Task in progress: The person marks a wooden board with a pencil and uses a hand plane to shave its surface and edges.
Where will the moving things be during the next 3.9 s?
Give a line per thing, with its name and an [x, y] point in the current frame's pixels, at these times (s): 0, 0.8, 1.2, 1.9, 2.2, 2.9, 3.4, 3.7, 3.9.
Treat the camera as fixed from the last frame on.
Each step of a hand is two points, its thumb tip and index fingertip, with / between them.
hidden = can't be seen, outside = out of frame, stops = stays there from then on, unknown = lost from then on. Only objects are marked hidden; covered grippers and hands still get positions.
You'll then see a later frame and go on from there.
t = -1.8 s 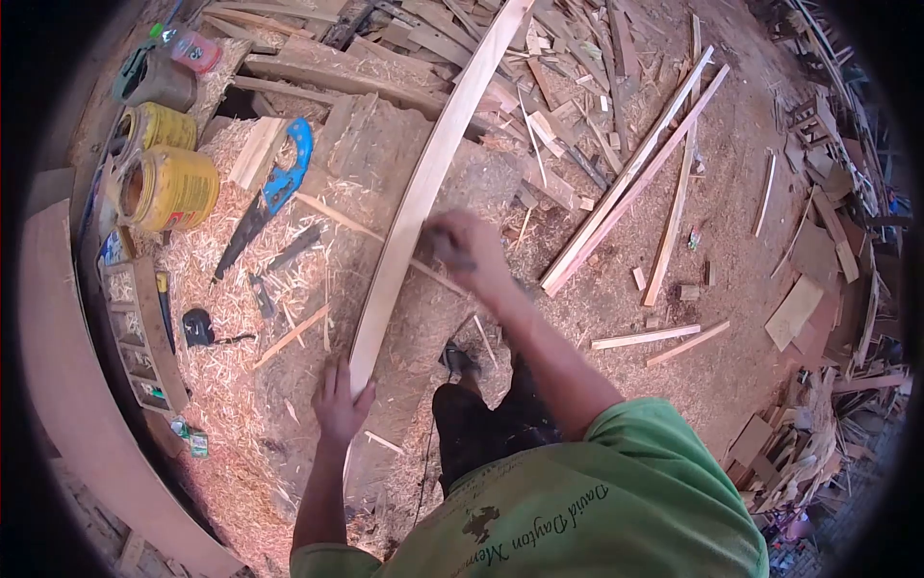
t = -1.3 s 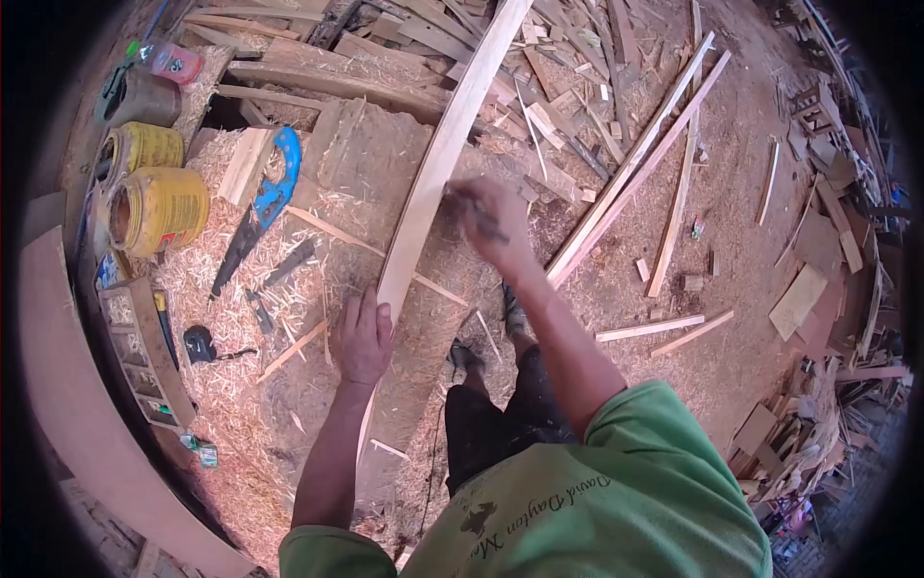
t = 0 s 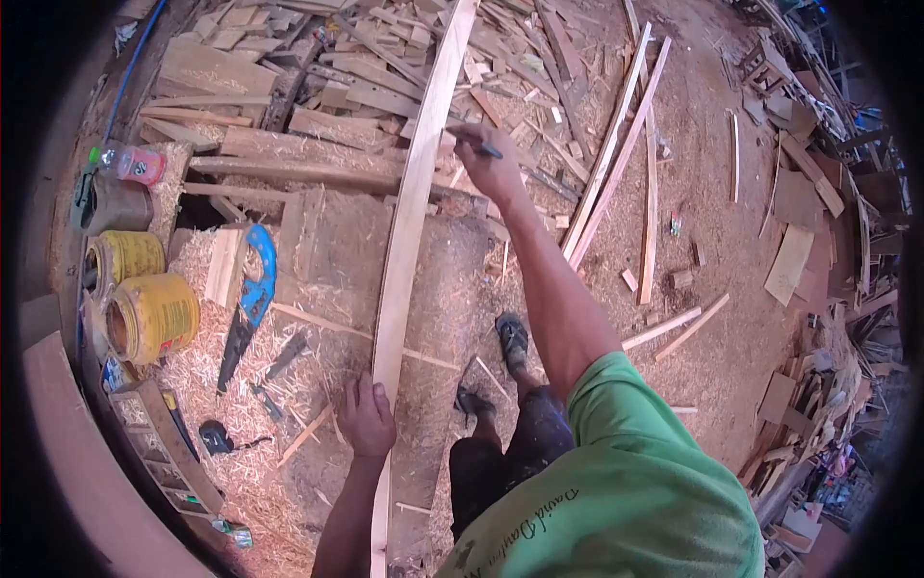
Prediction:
long pale wooden board: [404, 246] [391, 339] [387, 367] [377, 378] [377, 430] [383, 398] [384, 420] [378, 483] [377, 484]
slotted metal plane blade: [476, 143] [434, 385] [427, 437] [363, 322] [344, 333] [336, 338] [340, 320] [334, 331] [332, 324]
left hand: [378, 389]/[365, 370] [375, 388]/[368, 371] [370, 388]/[369, 374] [387, 396]/[362, 378] [411, 448]/[362, 447] [448, 424]/[403, 431] [462, 424]/[419, 423] [400, 525]/[378, 544] [400, 534]/[383, 555]
right hand: [459, 146]/[451, 135] [422, 370]/[409, 356] [418, 421]/[402, 405] [330, 323]/[330, 297] [320, 339]/[313, 312] [326, 342]/[312, 316] [325, 333]/[314, 304] [316, 349]/[310, 311] [318, 342]/[310, 305]

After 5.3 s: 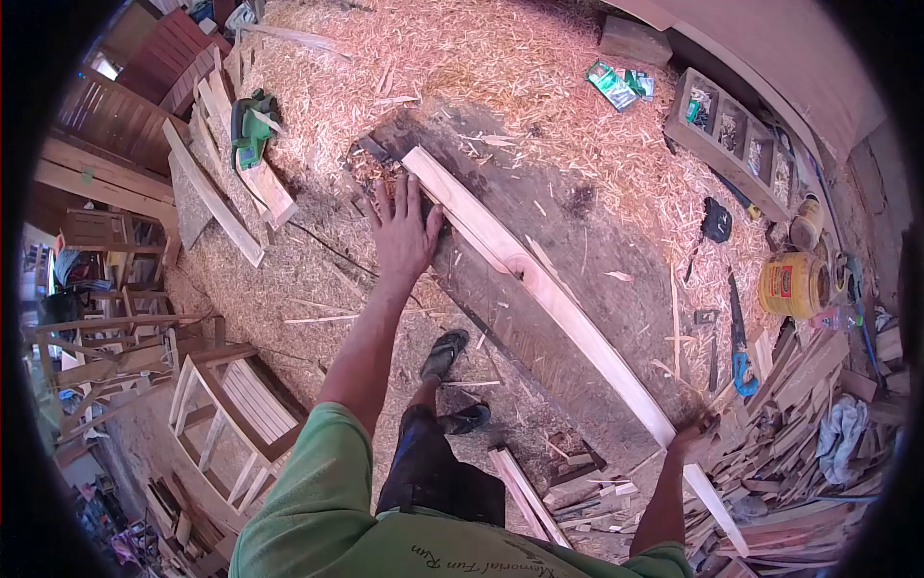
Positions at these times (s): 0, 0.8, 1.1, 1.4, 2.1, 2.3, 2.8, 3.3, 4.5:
long pale wooden board: [585, 335] [597, 350] [601, 370] [619, 391] [574, 342] [558, 328] [543, 315] stops
slotted metal plane blade: [706, 423] [708, 422] [713, 440] [730, 451] [606, 380] [581, 368] [573, 334] [565, 338] [553, 325]
left hand: [439, 206]/[410, 175] [408, 166]/[409, 157] [396, 200]/[396, 186] [463, 201]/[466, 177] [481, 202]/[470, 188] [480, 201]/[471, 187] stops
right hand: [708, 415]/[720, 414] [711, 413]/[718, 416] [716, 427]/[726, 422] [732, 432]/[726, 437] [581, 366]/[585, 348] [551, 356]/[555, 341] [540, 340]/[545, 333] [551, 346]/[542, 328] [569, 308]/[547, 312]

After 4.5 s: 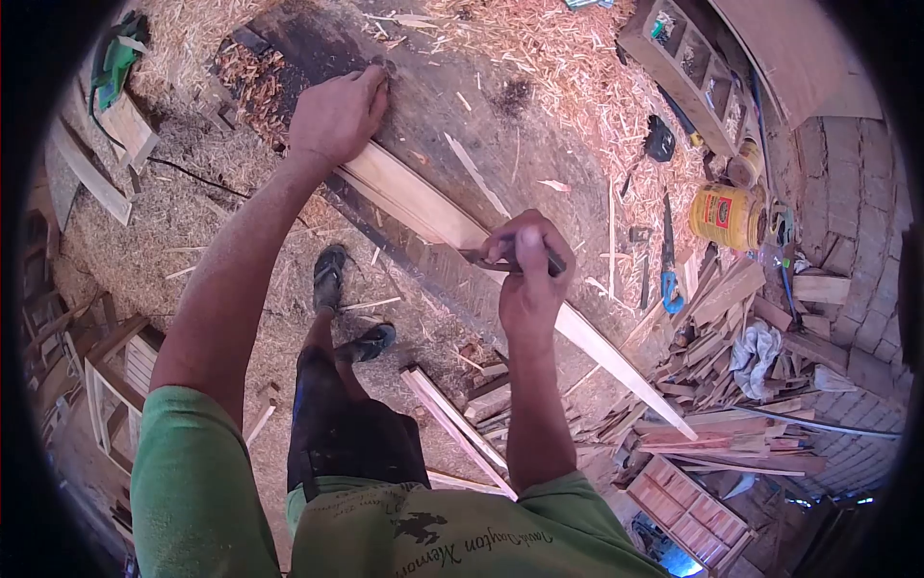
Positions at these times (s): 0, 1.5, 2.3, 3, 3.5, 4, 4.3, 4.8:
long pale wooden board: [476, 238] [463, 230] [519, 289] [476, 256] [460, 251] [469, 257] [464, 250] [435, 221]
slotted metal plane blade: [508, 256] [495, 254] [440, 208] [364, 159] [320, 146] [339, 127] [338, 132] [298, 182]
left hand: [381, 88]/[374, 79] [381, 89]/[368, 89] [393, 100]/[375, 94] [380, 106]/[377, 103] [375, 110]/[375, 115] [366, 117]/[376, 114] [329, 124]/[343, 120] [329, 125]/[340, 124]
right hand: [534, 235]/[495, 237] [537, 240]/[489, 239] [503, 176]/[441, 180] [397, 98]/[363, 130] [348, 104]/[319, 129] [375, 72]/[339, 98] [353, 85]/[319, 115] [263, 209]/[263, 192]

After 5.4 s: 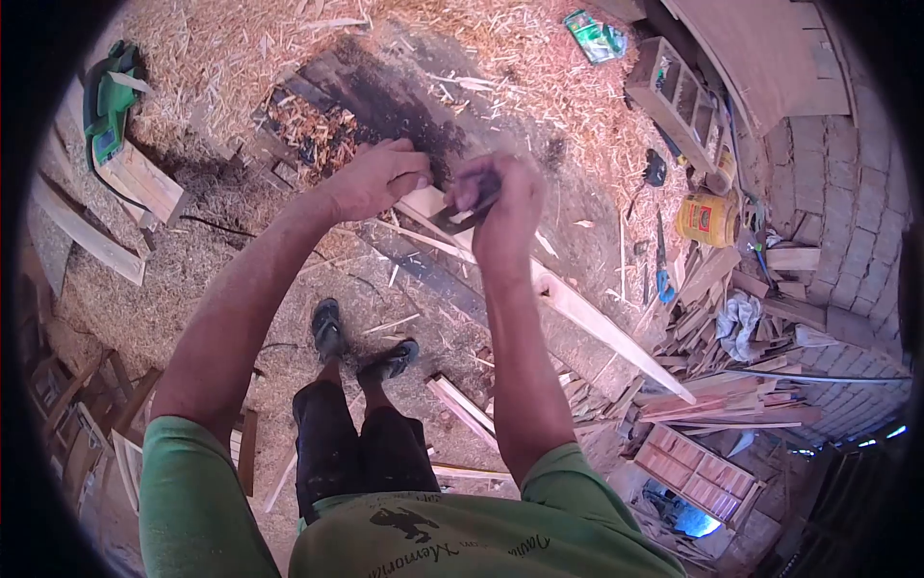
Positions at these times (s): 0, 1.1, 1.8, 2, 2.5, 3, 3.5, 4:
long pale wooden board: [556, 292] [532, 283] [575, 325] [552, 299] stops
slotted metal plane blade: [469, 205] [441, 208] [420, 218] [442, 217] [441, 203] [461, 235] [457, 214] [471, 225]
left hand: [421, 186]/[421, 184] [415, 186]/[419, 185] [491, 338]/[496, 322] [532, 291]/[541, 271] [529, 294]/[532, 253] [533, 303]/[538, 253] [527, 305]/[532, 254] [528, 303]/[528, 258]
right hand: [500, 156]/[459, 174] [458, 169]/[419, 191] [434, 181]/[408, 206] [428, 224]/[425, 209] [432, 210]/[428, 196] [455, 238]/[441, 220] [450, 203]/[441, 192] [464, 219]/[451, 214]

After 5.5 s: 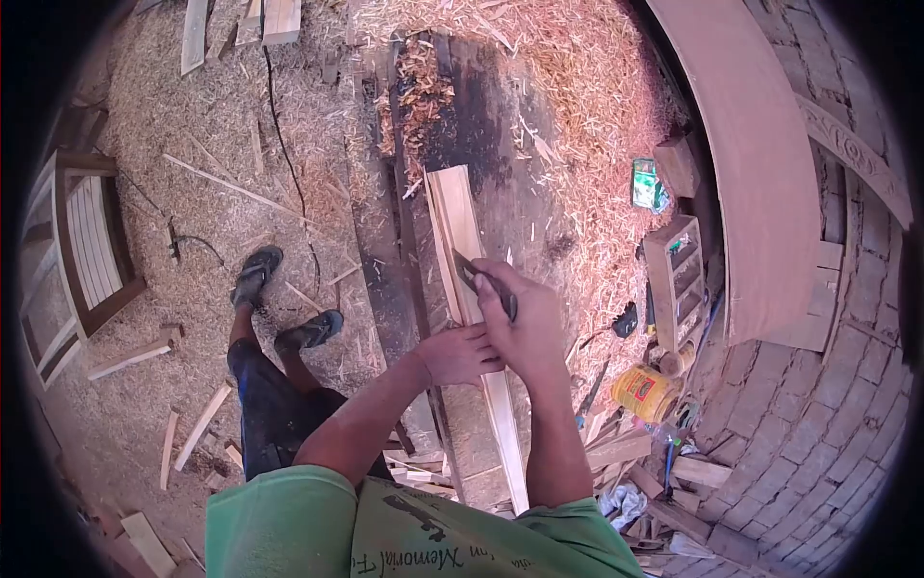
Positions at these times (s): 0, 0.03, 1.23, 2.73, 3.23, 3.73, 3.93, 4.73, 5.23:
long pale wooden board: [495, 387] [495, 387] [538, 435] [504, 497] [508, 493] [514, 490] [516, 494] [506, 486] [511, 487]
slotted metal plane blade: [485, 285] [484, 284] [504, 492] [497, 537] [500, 532] [494, 513] [489, 500] [497, 528] [490, 498]
left hand: [478, 390]/[501, 358] [478, 390]/[501, 358] [479, 366]/[518, 361] [488, 440]/[505, 427] stops
right hand: [485, 277]/[482, 262] [484, 276]/[481, 261] [516, 497]/[513, 486] [503, 533]/[505, 531] [504, 528]/[509, 524] [501, 510]/[505, 506] [498, 498]/[501, 494] [502, 523]/[507, 521] [497, 495]/[503, 492]

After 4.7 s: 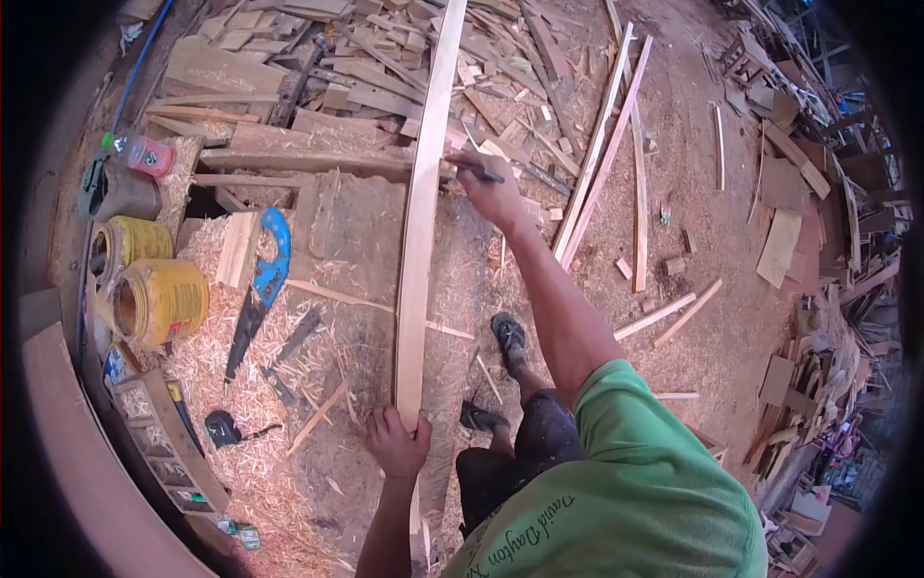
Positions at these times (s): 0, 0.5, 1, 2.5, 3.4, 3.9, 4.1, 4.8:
long pale wooden board: [416, 260] [413, 289] [415, 269] [414, 275] [410, 356] [417, 359] [431, 313] [437, 280]
slotted metal plane blade: [475, 169] [459, 327] [477, 213] [471, 197] [455, 436] [464, 439] [477, 372] [475, 348]
left hand: [420, 414]/[393, 412] [421, 413]/[397, 416] [420, 412]/[394, 414] [419, 414]/[394, 412] [398, 412]/[392, 409] [407, 403]/[402, 400] [420, 332]/[416, 331] [426, 268]/[416, 269]
right hand: [460, 174]/[449, 161] [445, 323]/[433, 312] [459, 211]/[452, 195] [452, 200]/[443, 187] [443, 434]/[431, 415] [451, 434]/[440, 415] [463, 362]/[451, 347] [470, 339]/[457, 319]

